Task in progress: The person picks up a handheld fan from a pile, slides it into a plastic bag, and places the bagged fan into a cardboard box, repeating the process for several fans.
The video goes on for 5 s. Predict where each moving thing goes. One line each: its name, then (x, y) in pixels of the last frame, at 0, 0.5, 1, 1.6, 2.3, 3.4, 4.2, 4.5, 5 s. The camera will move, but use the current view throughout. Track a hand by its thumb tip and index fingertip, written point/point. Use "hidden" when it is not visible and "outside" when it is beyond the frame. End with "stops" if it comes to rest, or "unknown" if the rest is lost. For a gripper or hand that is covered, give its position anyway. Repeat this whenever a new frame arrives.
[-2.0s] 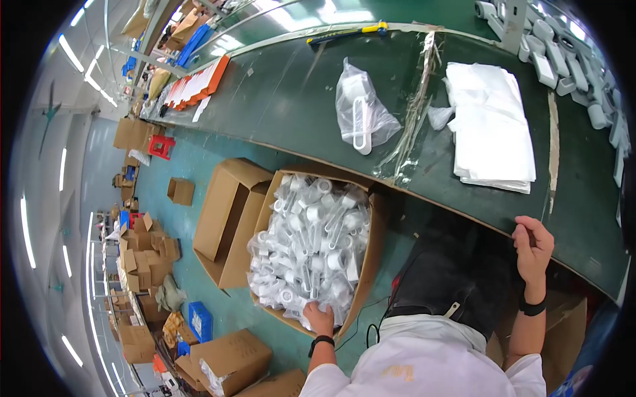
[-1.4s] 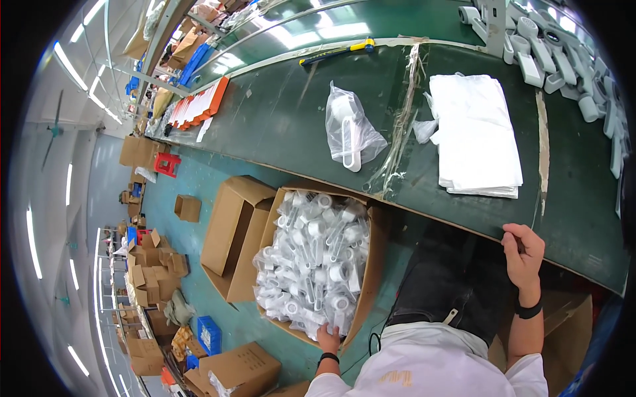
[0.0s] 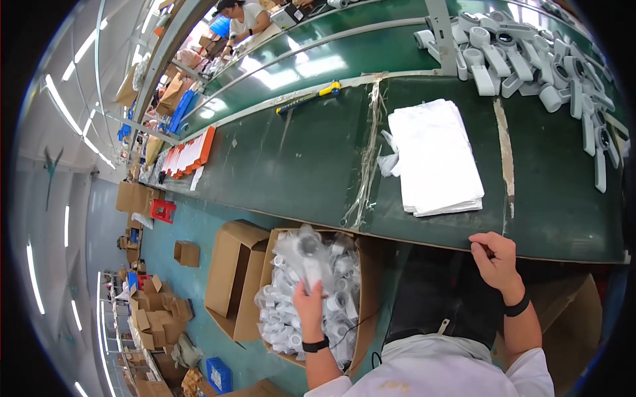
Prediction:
white handheld fan in clear bag: (309, 258) (327, 295) hidden hidden hidden hidden hidden hidden hidden
white handheld fan: (600, 161) (600, 161) (600, 161) (600, 161) (600, 161) (578, 207) (507, 236) stops
left hand: (320, 282)/(314, 276) (348, 306)/(342, 302) (348, 303)/(347, 302) (351, 304)/(339, 297) (350, 238)/(345, 232) (441, 199)/(437, 189) (429, 183)/(430, 174) (435, 189)/(432, 177) (427, 179)/(424, 174)
right hand: (475, 243)/(474, 239) (477, 243)/(475, 239) (476, 244)/(474, 239) (474, 246)/(472, 241) (478, 247)/(476, 237) (563, 252)/(564, 201) (500, 271)/(495, 246) stops

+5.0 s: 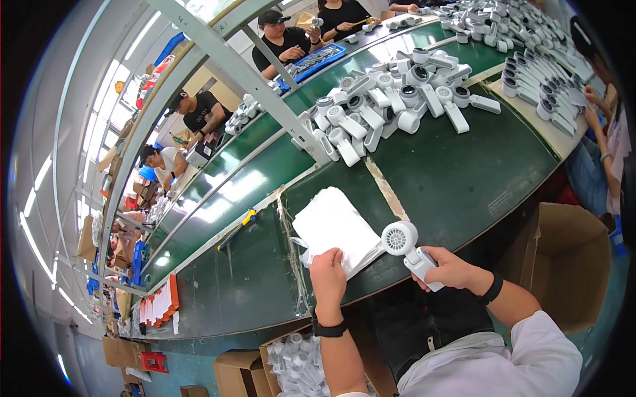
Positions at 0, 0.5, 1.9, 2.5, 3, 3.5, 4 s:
white handheld fan: (411, 255) (395, 253) (371, 220) (402, 286) (382, 267) (380, 259) (369, 256)
clear plastic bag: hidden (339, 234) (341, 254) (355, 252) (353, 253) (358, 250) (357, 255)
left hand: (338, 253)/(336, 251) (342, 254)/(338, 250) (323, 259)/(318, 248) (345, 247)/(346, 246) (351, 264)/(353, 258) (352, 258)/(350, 252) (352, 266)/(356, 260)
right hand: (426, 279)/(412, 267) (395, 278)/(393, 268) (366, 247)/(368, 230) (414, 298)/(398, 263) (396, 278)/(373, 243) (387, 275)/(377, 235) (383, 276)/(369, 239)

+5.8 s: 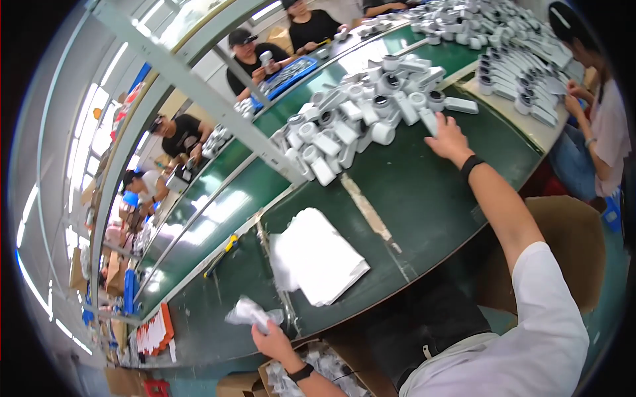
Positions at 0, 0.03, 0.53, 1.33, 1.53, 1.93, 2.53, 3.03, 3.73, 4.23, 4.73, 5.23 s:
white handheld fan: (426, 114) (424, 114) (420, 113) (389, 246) (372, 255) (362, 253) (375, 252) (400, 315) (379, 276) (371, 257) (357, 276) (286, 309)
clear plastic bag: hidden hidden hidden (316, 262) (317, 263) (330, 277) (346, 289) (364, 283) (358, 276) (370, 257) (355, 273) (285, 307)
left hand: (268, 324)/(253, 328) (269, 322)/(254, 325) (279, 275)/(269, 271) (305, 278)/(303, 274) (335, 285)/(327, 277) (349, 291)/(335, 282) (332, 290)/(332, 287) (353, 275)/(353, 271) (364, 285)/(350, 273) (394, 294)/(389, 294) (370, 294)/(361, 275) (314, 317)/(306, 303)
right hand: (422, 143)/(432, 118) (426, 143)/(434, 119) (439, 132)/(431, 130) (396, 274)/(392, 266) (375, 286)/(374, 275) (360, 281)/(359, 270) (374, 276)/(374, 266) (421, 314)/(393, 275) (391, 288)/(377, 264) (380, 269)/(378, 245) (369, 281)/(367, 262) (390, 275)/(392, 276)

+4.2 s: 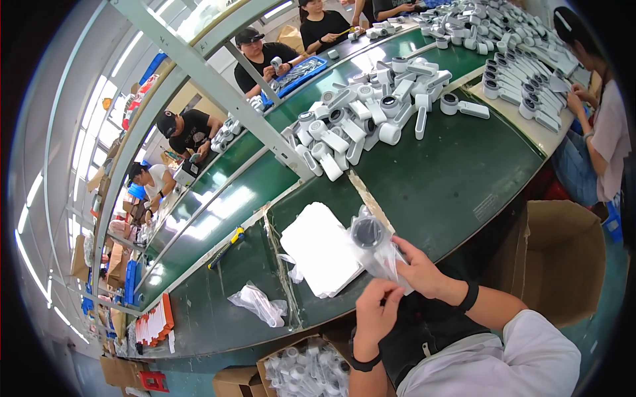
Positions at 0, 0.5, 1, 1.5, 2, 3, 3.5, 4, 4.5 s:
white handheld fan: (379, 250) (364, 267) (292, 298) (247, 323) (250, 306) stops
white handheld fan: (465, 107) (465, 107) (465, 107) (465, 107) (465, 107) (466, 111) (458, 164) (415, 230) (399, 245)
clear plastic bag: (378, 250) (362, 265) (290, 296) (242, 322) (247, 305) stops
left hand: (399, 288)/(395, 287) (375, 286)/(368, 268) (319, 308)/(311, 294) (255, 333)/(245, 335) (253, 327)/(246, 327) (310, 299)/(311, 296) (354, 280)/(343, 271) (340, 267)/(336, 266) (326, 266)/(324, 257)
right hand: (387, 262)/(385, 239) (376, 273)/(375, 254) (396, 269)/(398, 269) (395, 258)/(397, 259) (397, 262)/(396, 259) (471, 126)/(477, 110) (460, 181)/(458, 179) (419, 253)/(418, 245) (405, 268)/(404, 259)

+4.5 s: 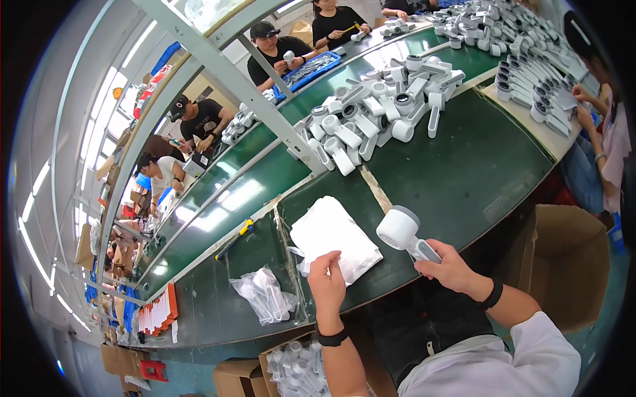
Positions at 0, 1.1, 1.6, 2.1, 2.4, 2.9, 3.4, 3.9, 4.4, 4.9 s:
white handheld fan: (410, 241) (400, 256) (380, 239) (398, 230) (419, 288) (394, 275) (388, 263) (391, 252) (373, 272) (271, 318)
clear plastic bag: (338, 243) (339, 247) (358, 263) (367, 264) (377, 262) (367, 262) (369, 254) (391, 252) (370, 267) (275, 314)
left hand: (336, 259)/(334, 250) (333, 255)/(331, 251) (360, 261)/(352, 251) (349, 257)/(350, 254) (363, 252)/(364, 250) (366, 265)/(364, 260) (382, 269)/(377, 267) (382, 284)/(373, 274) (388, 298)/(379, 275) (300, 332)/(288, 322)
right hand: (415, 265)/(414, 255) (404, 283)/(402, 273) (374, 278)/(379, 256) (395, 258)/(399, 243) (435, 298)/(416, 268) (413, 287)/(388, 258) (398, 281)/(390, 249) (394, 265)/(391, 254) (383, 279)/(383, 269) (388, 290)/(389, 288)

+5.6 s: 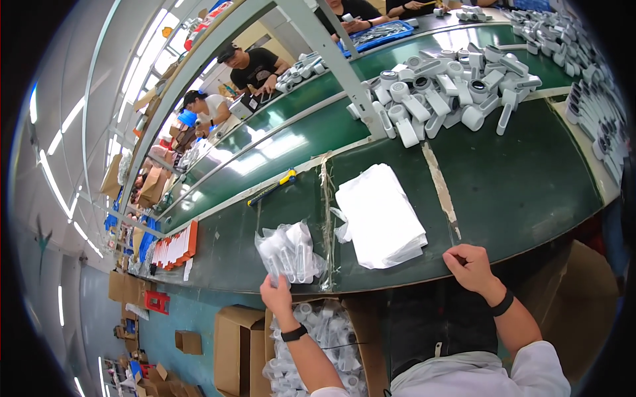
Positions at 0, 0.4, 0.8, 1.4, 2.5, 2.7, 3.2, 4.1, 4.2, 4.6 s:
white handheld fan: (402, 125) (402, 125) (398, 124) (415, 123) (436, 224) (434, 225) (432, 228) (399, 204) (393, 205) (399, 195)
left hand: (278, 277)/(266, 275) (333, 262)/(333, 259) (341, 256)/(344, 257) (359, 265)/(350, 258) (395, 256)/(394, 247) (392, 253)/(391, 245) (393, 247)/(388, 244) (374, 222)/(373, 223) (377, 220)/(376, 222) (375, 227)/(372, 227)
right hand: (447, 256)/(447, 255) (439, 234)/(439, 222) (395, 153)/(403, 127) (445, 140)/(436, 137) (427, 256)/(431, 239) (429, 256)/(429, 242) (426, 258)/(427, 244) (391, 235)/(399, 221) (388, 237)/(394, 222) (391, 229)/(397, 215)

